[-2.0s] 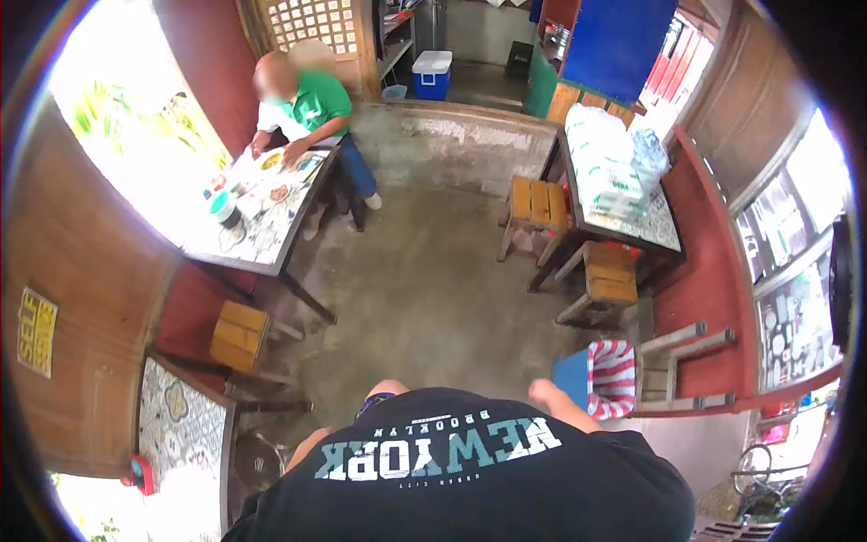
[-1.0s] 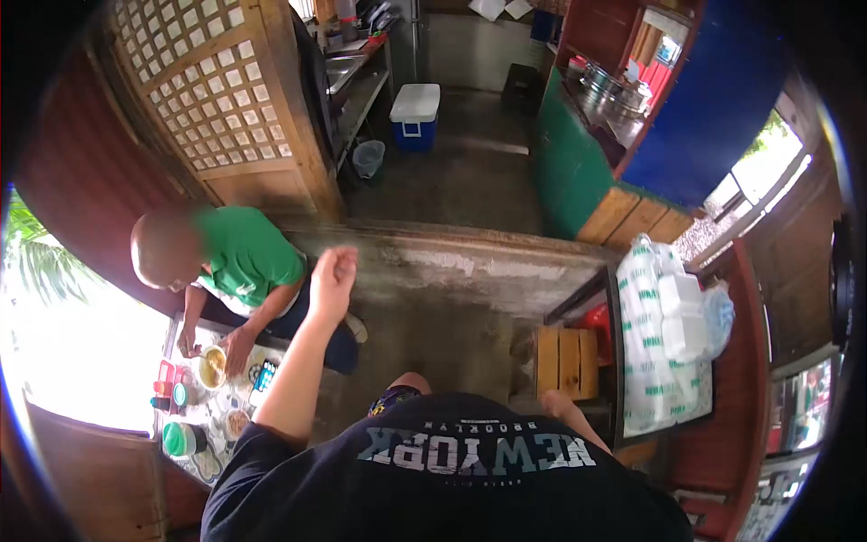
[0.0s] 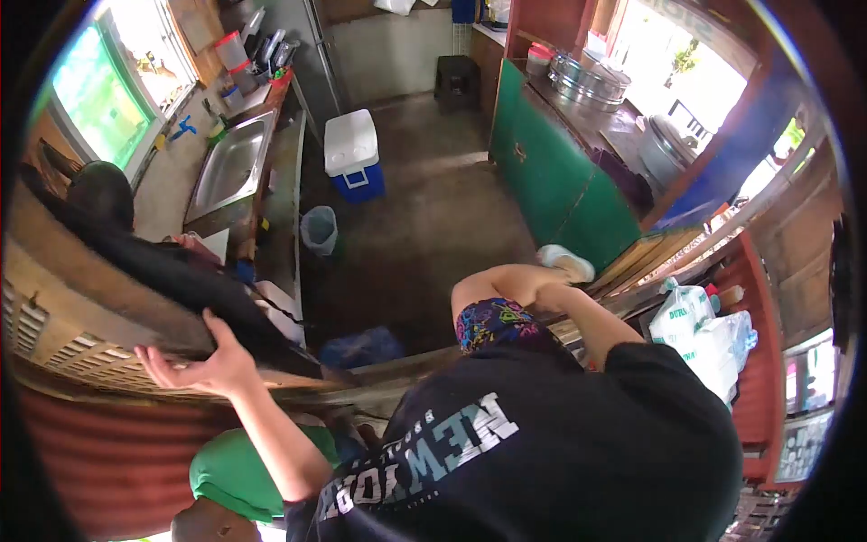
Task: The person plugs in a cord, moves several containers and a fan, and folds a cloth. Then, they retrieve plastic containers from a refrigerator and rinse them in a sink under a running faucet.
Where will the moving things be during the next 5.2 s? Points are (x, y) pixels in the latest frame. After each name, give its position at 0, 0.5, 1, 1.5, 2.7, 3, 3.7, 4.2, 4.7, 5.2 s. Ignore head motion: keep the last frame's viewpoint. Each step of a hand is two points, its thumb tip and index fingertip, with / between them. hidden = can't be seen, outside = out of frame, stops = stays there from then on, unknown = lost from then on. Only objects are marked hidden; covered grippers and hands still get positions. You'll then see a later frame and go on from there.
left hand: (200, 304)/(149, 346) (298, 263)/(276, 276) (395, 239)/(379, 246) (441, 154)/(434, 159) outside outside outside outside outside (437, 36)/(435, 41)
right hand: (544, 307)/(544, 304) (556, 120)/(557, 118) (557, 110)/(566, 104) (557, 112)/(566, 106) outside outside outside outside outside outside

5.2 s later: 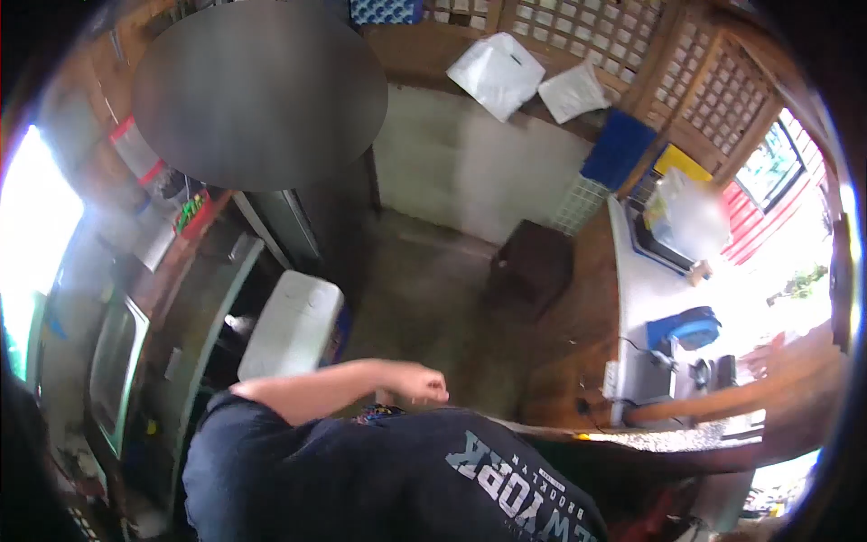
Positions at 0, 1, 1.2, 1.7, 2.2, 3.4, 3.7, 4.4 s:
black power cord with plug: hidden (368, 116) (368, 116) (368, 116) (368, 122) (387, 75) (381, 78) (375, 73)
left hand: (448, 402)/(443, 397) (362, 184)/(359, 190) (356, 169)/(354, 173) (374, 128)/(374, 128) (372, 118)/(369, 120) (397, 76)/(401, 78) (395, 81)/(397, 82) (385, 80)/(388, 83)
right hand: (699, 491)/(708, 468) (389, 106)/(385, 103) (364, 62)/(366, 56) (371, 48)/(371, 46) (382, 41)/(383, 39) (362, 56)/(363, 59) (363, 76)/(367, 81) (357, 67)/(359, 69)

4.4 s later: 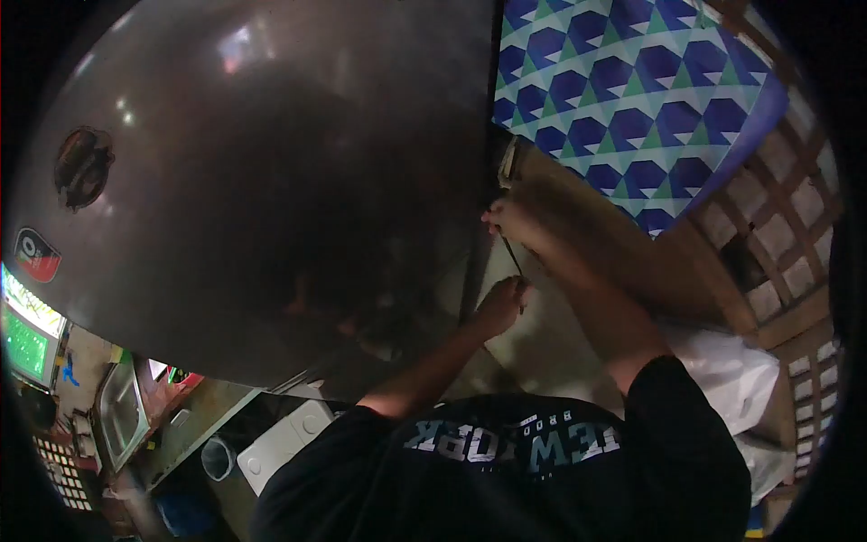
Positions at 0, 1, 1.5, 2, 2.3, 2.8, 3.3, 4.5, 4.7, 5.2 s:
black power cord with plug: (512, 256) (501, 184) (487, 182) (485, 180) (487, 178) (505, 175) (491, 183) (481, 172) (484, 171) (496, 154)
left hand: (525, 287)/(528, 290) (494, 177)/(498, 190) (488, 171)/(493, 168) (488, 169)/(488, 177) (489, 169)/(492, 172) (491, 172)/(498, 166) (488, 177)/(492, 172) (490, 160)/(489, 165) (492, 159)/(490, 166) (500, 153)/(493, 144)
right hand: (482, 221)/(487, 223) (537, 192)/(545, 180) (563, 196)/(572, 191) (565, 194)/(573, 194) (547, 197)/(547, 184) (514, 174)/(526, 170) (521, 184)/(533, 191) (533, 196)/(540, 201) (536, 198)/(540, 200) (540, 202)/(545, 203)

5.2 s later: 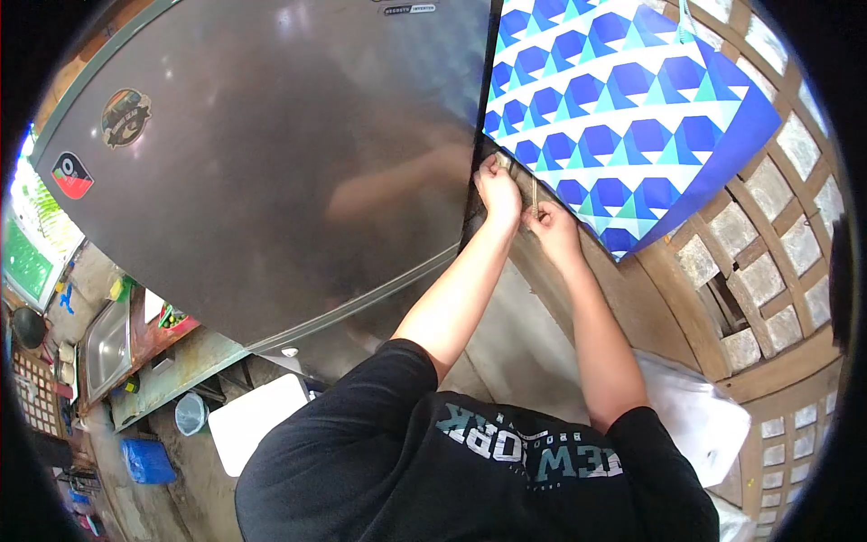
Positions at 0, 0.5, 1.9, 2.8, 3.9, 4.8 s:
black power cord with plug: (492, 165) (485, 180) (480, 167) (483, 193) hidden hidden
left hand: (496, 166)/(492, 157) (513, 194)/(500, 182) (471, 161)/(483, 161) (450, 421)/(447, 422) outside outside
right hand: (524, 216)/(530, 218) (525, 222)/(529, 211) (536, 331)/(532, 329) (495, 412)/(492, 409) (206, 533)/(205, 531) outside

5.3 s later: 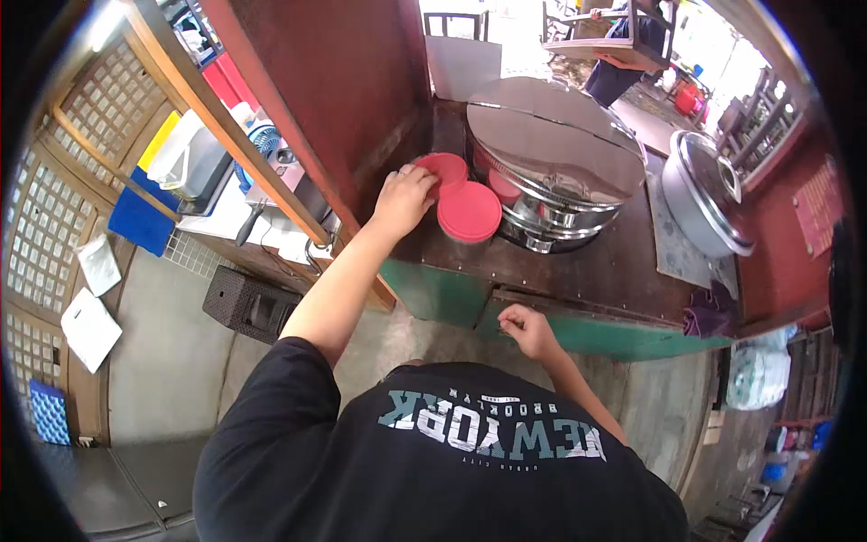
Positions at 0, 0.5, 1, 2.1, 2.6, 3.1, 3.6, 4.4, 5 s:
round container with red lid: (469, 215) (469, 215) (469, 215) (488, 224) (486, 224) (478, 228) (472, 233) (226, 304) (205, 237)
left hand: (430, 201)/(435, 182) (426, 190)/(430, 176) (427, 226)/(428, 209) (497, 252)/(484, 199) (495, 255)/(486, 199) (487, 261)/(480, 203) (483, 261)/(467, 208) (207, 316)/(197, 284) (189, 251)/(189, 226)
right hand: (503, 324)/(504, 319) (515, 317)/(515, 317) (488, 270)/(500, 249) (473, 265)/(507, 232) (473, 264)/(507, 230) (465, 269)/(500, 231) (448, 274)/(477, 231) (238, 338)/(248, 291) (209, 261)/(221, 226)

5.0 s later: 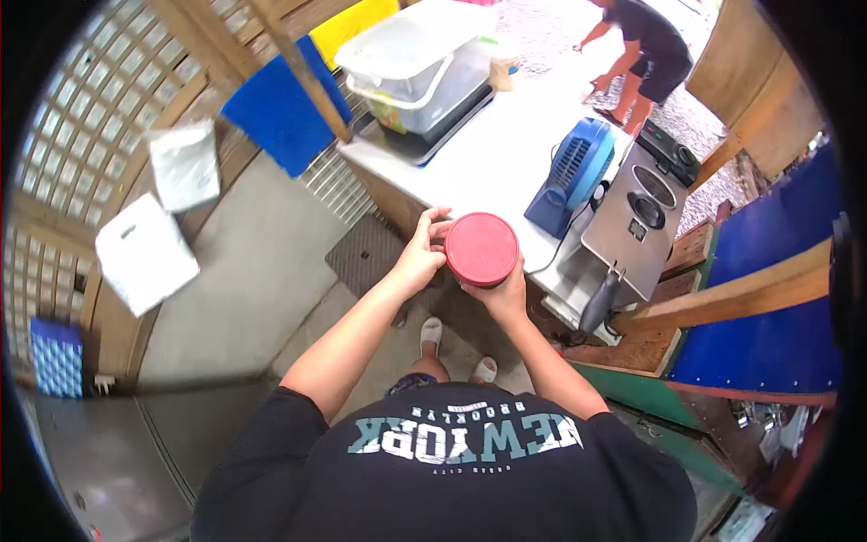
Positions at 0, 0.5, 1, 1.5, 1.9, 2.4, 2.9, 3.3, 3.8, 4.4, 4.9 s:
round container with red lid: (481, 251) (490, 189) (513, 147) (573, 117) (606, 122) stops
small blue electric fan: (574, 169) (574, 169) (574, 169) (574, 169) (574, 169) (574, 169) (580, 180) (498, 191) (300, 304) (292, 336) (287, 331)
dark brown plastic stool: (368, 259) (368, 259) (368, 259) (368, 259) (368, 259) (368, 259) (368, 259) (368, 259) (368, 259) (387, 267) (384, 270)
left hand: (445, 262)/(449, 210) (460, 206)/(467, 160) (501, 166)/(493, 130) (565, 134)/(555, 106) (595, 137)/(588, 109) (599, 112)/(590, 94) (608, 163)/(593, 117) (505, 161)/(498, 107) (278, 312)/(284, 277) (265, 348)/(270, 317) (261, 342)/(266, 312)
right hand: (466, 286)/(511, 244) (467, 207)/(513, 188) (471, 248)/(480, 235) (476, 400)/(482, 396) (451, 443)/(456, 444) (480, 436)/(485, 439) (556, 426)/(562, 421) (535, 435)/(542, 425) (414, 289)/(416, 288) (355, 274)/(366, 256) (350, 278)/(360, 257)

